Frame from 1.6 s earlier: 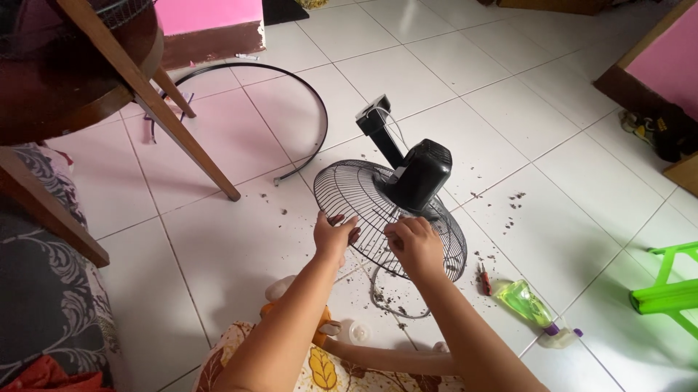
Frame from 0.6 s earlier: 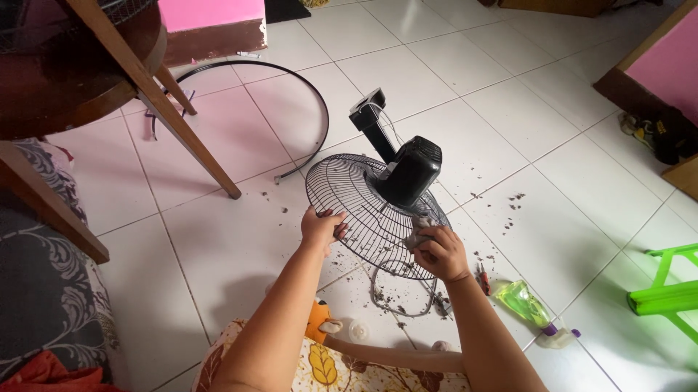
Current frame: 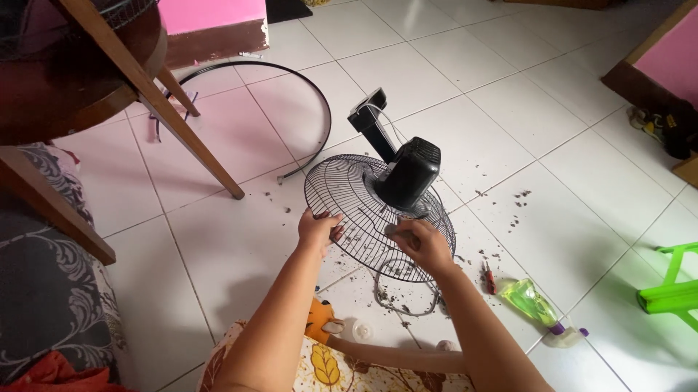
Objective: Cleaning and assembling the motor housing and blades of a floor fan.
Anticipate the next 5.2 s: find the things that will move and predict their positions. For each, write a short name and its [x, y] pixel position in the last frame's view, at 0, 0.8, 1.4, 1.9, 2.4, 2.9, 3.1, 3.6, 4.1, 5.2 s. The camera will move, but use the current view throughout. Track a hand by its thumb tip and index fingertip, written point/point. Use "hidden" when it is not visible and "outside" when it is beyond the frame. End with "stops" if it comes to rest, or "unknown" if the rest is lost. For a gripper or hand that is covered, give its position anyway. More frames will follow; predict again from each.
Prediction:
black fan body with rear wire guard: [390, 196] [385, 194] [420, 220] [417, 223] [415, 220] [411, 215] [414, 211] [422, 215] [407, 208] [388, 200]
gray cleaning rag: [397, 231] [400, 225] hidden hidden [369, 234] [386, 222] [393, 217] hidden hidden hidden
left hand: [340, 218]/[325, 213] [330, 212]/[303, 209] [351, 245]/[360, 243] [341, 234]/[356, 233] [336, 230]/[352, 229] [332, 224]/[351, 220] [346, 229]/[361, 226] [358, 236]/[375, 230] [333, 224]/[349, 219] [311, 201]/[311, 191]
right hand: [394, 241]/[399, 228] [390, 242]/[398, 236] [378, 233]/[392, 243] [381, 237]/[378, 230] [377, 239]/[376, 230] [368, 246]/[362, 240] [394, 221]/[395, 215] [382, 238]/[386, 229] [397, 228]/[399, 221] [394, 237]/[399, 224]

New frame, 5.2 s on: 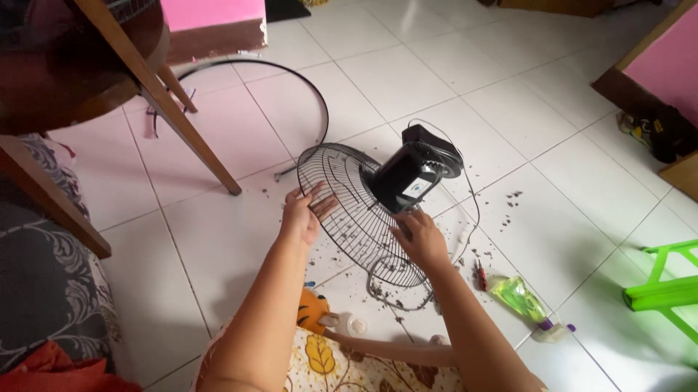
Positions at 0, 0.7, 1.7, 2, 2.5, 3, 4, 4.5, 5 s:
black fan body with rear wire guard: [386, 194] [388, 195] [405, 195] [401, 189] [398, 182] [387, 181] [374, 175] [384, 169] [371, 161]
gray cleaning rag: hidden [388, 205] [394, 204] [399, 202] [383, 218] [379, 230] [428, 208] [426, 197] [406, 220]
left hand: [309, 194]/[309, 185] [328, 201]/[318, 199] [345, 196]/[354, 186] [343, 197]/[351, 184] [348, 200]/[345, 175] [313, 187]/[292, 173] [323, 184]/[288, 175] [372, 204]/[374, 189] [346, 184]/[349, 173]
right hand: [391, 231]/[397, 217] [391, 221]/[391, 210] [384, 226]/[377, 215] [397, 213]/[395, 202] [381, 233]/[380, 223] [376, 248]/[369, 244] [413, 251]/[407, 212] [387, 246]/[409, 195] [387, 234]/[390, 229]

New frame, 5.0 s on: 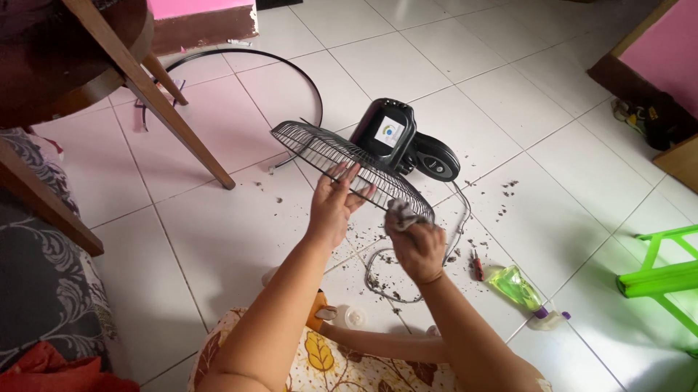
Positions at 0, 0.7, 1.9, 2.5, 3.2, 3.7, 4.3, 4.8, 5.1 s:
black fan body with rear wire guard: [369, 155] [375, 158] [394, 162] [387, 165] [391, 164] [372, 165] stops
gray cleaning rag: [404, 215] [410, 232] [378, 227] [385, 224] [416, 207] [406, 202] [419, 199] [442, 217] [404, 208]
left hand: [343, 179]/[346, 167] [352, 186]/[355, 175] [369, 204]/[365, 197] [358, 197]/[357, 193] [356, 199]/[353, 198] [314, 195]/[313, 193] [321, 185]/[317, 196] [313, 178]/[311, 187] [309, 181]/[312, 186]
right hand: [385, 229]/[387, 224] [408, 231]/[421, 223] [379, 232]/[382, 219] [384, 229]/[386, 213] [410, 207]/[418, 196] [408, 217]/[411, 205] [419, 207]/[420, 189] [449, 206]/[447, 201] [409, 227]/[399, 209]

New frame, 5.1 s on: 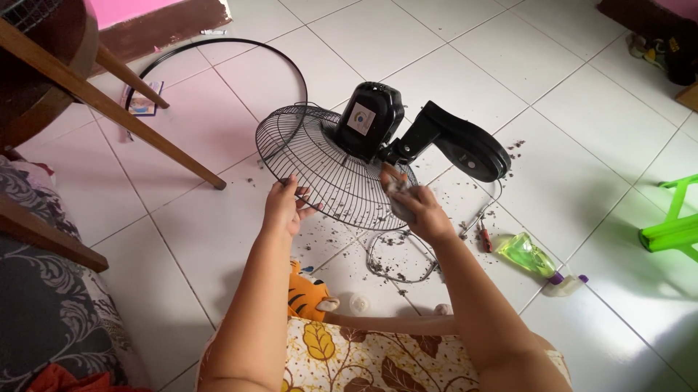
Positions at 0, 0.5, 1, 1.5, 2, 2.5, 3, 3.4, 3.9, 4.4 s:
gray cleaning rag: [398, 194] [453, 180] [445, 200] [424, 184] [448, 199] [417, 213] [494, 215] [496, 183] [456, 187] [468, 202]
left hand: [294, 177]/[298, 181] [285, 174]/[290, 179] [287, 174]/[291, 177] [290, 173]/[285, 168] [303, 173]/[298, 157] [308, 175]/[302, 156] [299, 176]/[291, 155] [301, 173]/[293, 152] [306, 173]/[296, 152] [313, 171]/[298, 147]
right hand: [405, 213]/[392, 196] [473, 178]/[482, 162] [458, 198]/[455, 193] [444, 176]/[433, 168] [471, 187]/[461, 183] [444, 180]/[417, 194] [515, 202]/[497, 196] [513, 171]/[521, 175] [491, 159]/[468, 156] [455, 201]/[459, 193]

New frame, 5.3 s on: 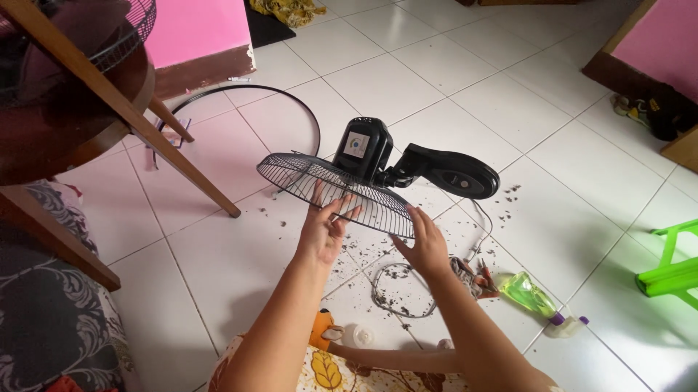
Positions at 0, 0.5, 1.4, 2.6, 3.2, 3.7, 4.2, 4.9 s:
black fan body with rear wire guard: [356, 177] [356, 175] [372, 208] [368, 208] [371, 222] stops
left hand: [337, 202]/[319, 179] [324, 203]/[314, 194] [288, 226]/[274, 226] [285, 197]/[273, 184] [244, 146]/[228, 129] [210, 139]/[191, 119] [110, 106]/[77, 83] [87, 65]/[63, 47]
right hand: [391, 243]/[405, 205] [423, 178]/[420, 169] [412, 138]/[415, 131] [419, 190]/[418, 174] [417, 154]/[415, 141] [407, 146]/[403, 134] [300, 87]/[293, 75] [189, 32]/[198, 42]

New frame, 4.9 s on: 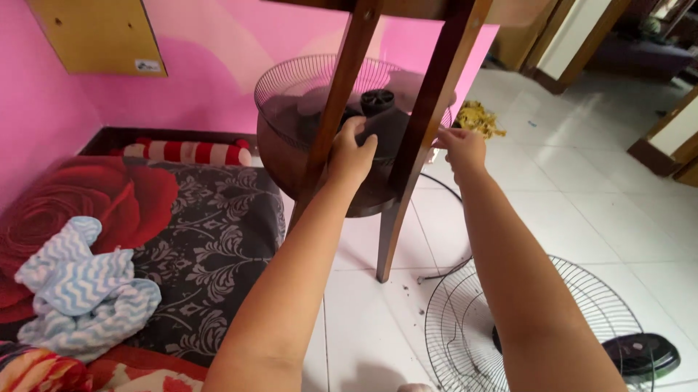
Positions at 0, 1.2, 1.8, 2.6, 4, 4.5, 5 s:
gray three-blade fan propeller: [380, 107] [525, 86] outside [675, 301] [526, 316] [514, 317] [503, 311]
left hand: [374, 134]/[364, 118] [389, 181]/[383, 178] [516, 263]/[505, 251] [492, 239]/[454, 200] [437, 253]/[425, 240] [432, 272]/[419, 248] [431, 278]/[419, 253]
right hand: [439, 128]/[437, 134] [560, 148]/[568, 150] outside outside [640, 371]/[629, 366] [609, 351]/[584, 357] [572, 354]/[571, 358]

